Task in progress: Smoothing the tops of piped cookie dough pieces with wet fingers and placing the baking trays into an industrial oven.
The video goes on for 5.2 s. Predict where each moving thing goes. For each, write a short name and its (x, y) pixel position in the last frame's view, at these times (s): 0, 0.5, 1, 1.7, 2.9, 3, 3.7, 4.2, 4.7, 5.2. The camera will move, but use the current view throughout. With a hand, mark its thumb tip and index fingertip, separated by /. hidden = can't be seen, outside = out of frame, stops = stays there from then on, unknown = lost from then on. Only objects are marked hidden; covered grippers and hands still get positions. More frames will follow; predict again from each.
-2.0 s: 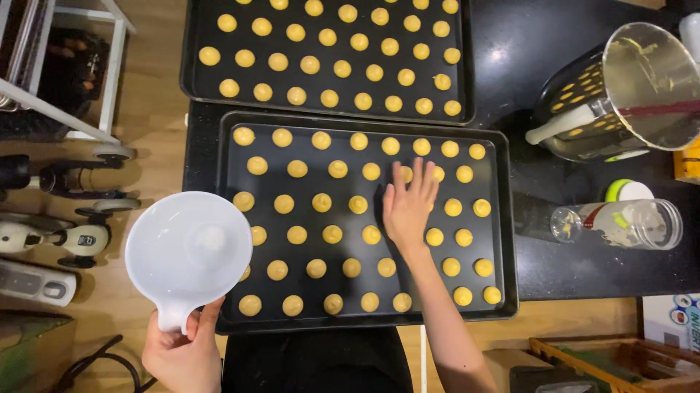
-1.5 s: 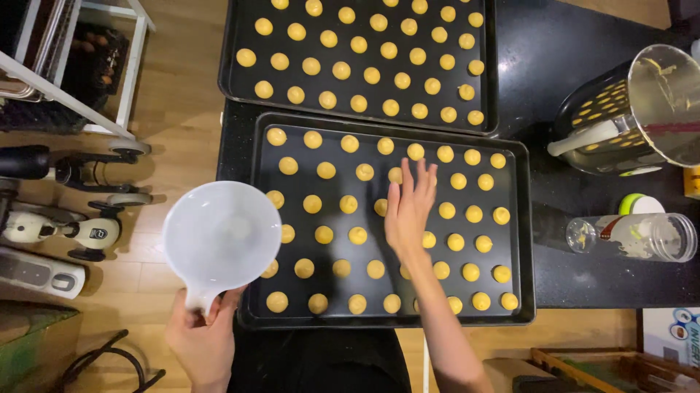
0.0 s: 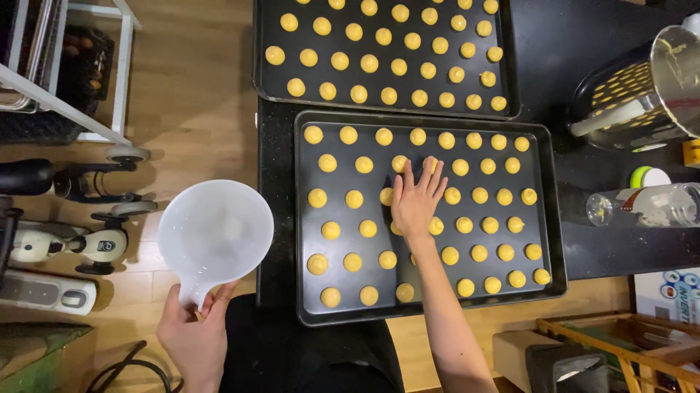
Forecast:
white plastic measuring cup: (215, 234) (221, 240) (219, 249) (194, 264) (238, 273) (248, 272) (208, 271) (213, 255) (224, 249) (274, 255)
left hand: (230, 282)/(212, 290) (237, 288)/(219, 299) (236, 295)/(221, 309) (212, 313)/(195, 323) (235, 324)/(218, 329) (240, 325)/(223, 326) (219, 319)/(202, 323) (221, 306)/(204, 308) (233, 298)/(214, 296) (286, 303)/(270, 316)
right hand: (398, 180)/(409, 162) (391, 182)/(400, 161) (364, 182)/(371, 160) (327, 180)/(336, 158) (242, 325)/(250, 287) (240, 332)/(255, 295) (321, 208)/(321, 187) (353, 220)/(363, 198) (393, 211)/(405, 193) (389, 206)/(399, 186)

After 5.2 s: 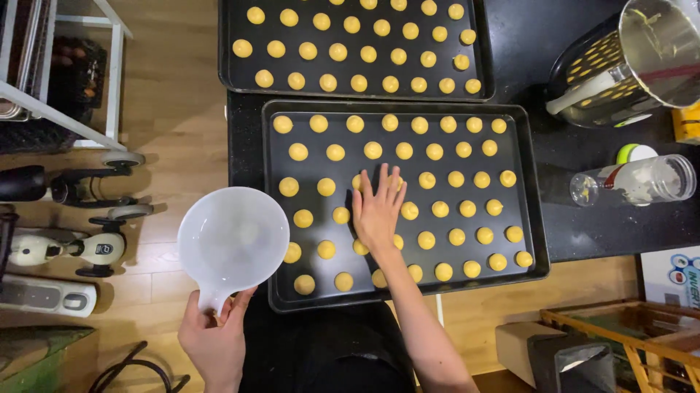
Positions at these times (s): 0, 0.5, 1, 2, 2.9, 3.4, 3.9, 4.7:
white plastic measuring cup: (233, 241) (261, 247) (309, 241) (278, 241) (287, 242) (294, 243) (296, 239) (372, 240)
left hand: (246, 288)/(229, 301) (276, 291)/(260, 305) (312, 288)/(296, 296) (290, 286)/(275, 299) (302, 287)/(285, 293) (308, 288)/(293, 296) (310, 283)/(294, 292) (383, 286)/(369, 290)
right hand: (357, 192)/(366, 172) (366, 207)/(369, 177) (411, 240)/(402, 202) (378, 207)/(400, 186) (417, 194)/(434, 174) (420, 187)/(434, 172) (417, 200)/(436, 181) (488, 198)/(484, 179)

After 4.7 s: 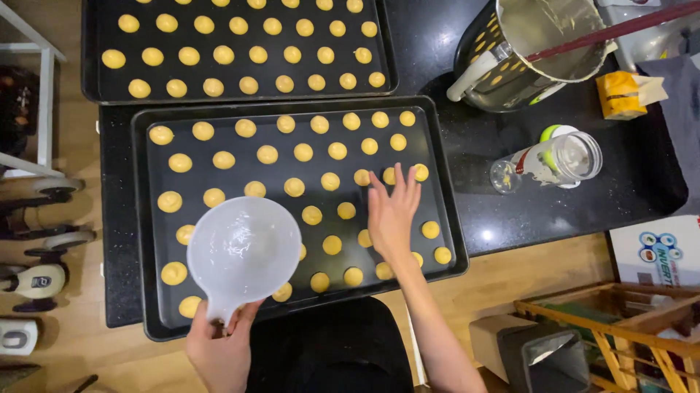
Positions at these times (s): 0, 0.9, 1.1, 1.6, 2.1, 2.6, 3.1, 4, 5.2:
white plastic measuring cup: (244, 252) (243, 270) (234, 274) (233, 279) (208, 290) (202, 282) (162, 282) (76, 307) (89, 311)
left hand: (257, 301)/(239, 308) (265, 314)/(252, 324) (263, 316)/(249, 329) (263, 321)/(244, 324) (240, 331)/(224, 351) (212, 331)/(196, 343) (164, 340)/(142, 344) (98, 362)/(74, 376) (111, 363)/(88, 384)
right hand: (371, 195)/(369, 176) (399, 187)/(404, 166) (422, 182)/(429, 162) (422, 198)/(426, 178) (390, 224)/(399, 201) (364, 233)/(376, 202) (332, 242)/(323, 216) (305, 235)/(314, 215) (303, 231)/(311, 210)

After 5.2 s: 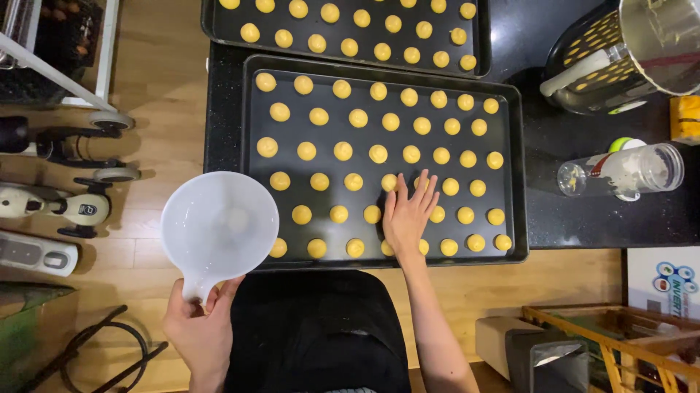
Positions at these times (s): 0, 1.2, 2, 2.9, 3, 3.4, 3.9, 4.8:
white plastic measuring cup: (220, 227) (133, 233) (121, 226) (122, 229) (119, 230) (109, 235) (116, 238) (106, 247)
left hand: (235, 276)/(216, 290) (136, 286)/(117, 288) (121, 278)/(103, 278) (124, 281)/(101, 291) (122, 281)/(100, 290) (112, 287)/(90, 295) (115, 291)/(95, 300) (110, 299)/(90, 300)
right hand: (392, 194)/(400, 176) (348, 197)/(356, 179) (345, 185)/(357, 173) (302, 200)/(316, 174) (303, 199)/(318, 175) (281, 198)/(297, 173) (253, 203)/(269, 173) (246, 239)/(262, 213)

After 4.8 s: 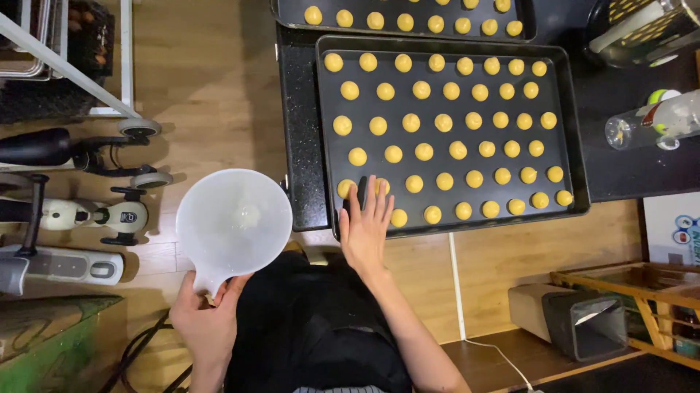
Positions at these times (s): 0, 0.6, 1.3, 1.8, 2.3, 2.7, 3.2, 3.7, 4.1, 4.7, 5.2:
white plastic measuring cup: (234, 224) (239, 230) (258, 214) (310, 208) (352, 204) (379, 199) (415, 198) (468, 219) (436, 228) (432, 233) (434, 237)
left hand: (246, 271)/(229, 273) (247, 276)/(230, 285) (269, 262)/(251, 260) (324, 255)/(308, 263) (365, 251)/(352, 254) (389, 246)/(378, 246) (423, 244)/(412, 244) (464, 260)/(454, 264) (448, 271)/(439, 279) (446, 275)/(437, 282) (448, 279)/(438, 285)
right hand: (343, 211)/(355, 185) (345, 205)/(354, 179) (422, 196)/(431, 176) (453, 192)/(463, 170) (478, 193)/(488, 172) (494, 191)/(498, 171) (518, 189)/(526, 170) (558, 257)/(519, 222) (553, 183)/(552, 167) (567, 186)/(570, 169) (600, 206)/(597, 192)

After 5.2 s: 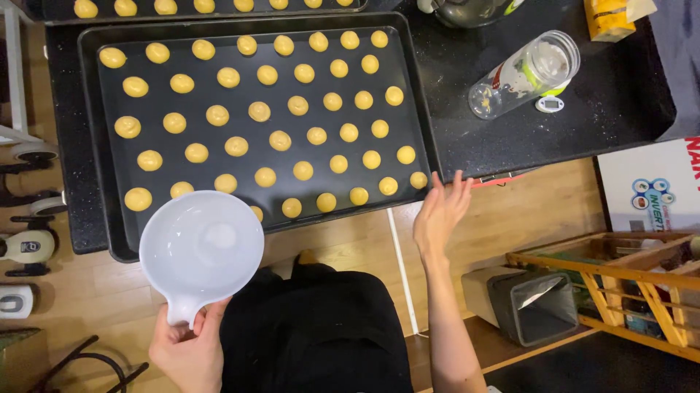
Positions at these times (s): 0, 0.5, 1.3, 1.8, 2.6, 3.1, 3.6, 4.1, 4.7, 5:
white plastic measuring cup: (201, 249) (209, 250) (217, 256) (245, 247) (66, 245) (26, 242) outside outside outside outside
left hand: (221, 296)/(204, 306) (228, 299)/(210, 311) (231, 303)/(217, 312) (246, 297)/(228, 312) (91, 302)/(65, 312) (47, 298)/(19, 298) outside outside outside outside
right hand: (433, 189)/(435, 172) (416, 189)/(425, 172) (392, 201)/(394, 183) (319, 273)/(312, 221) (344, 211)/(355, 194) (302, 218)/(317, 202) (265, 225)/(283, 205) (219, 233)/(235, 211) (170, 248)/(191, 224) (122, 261)/(138, 230)

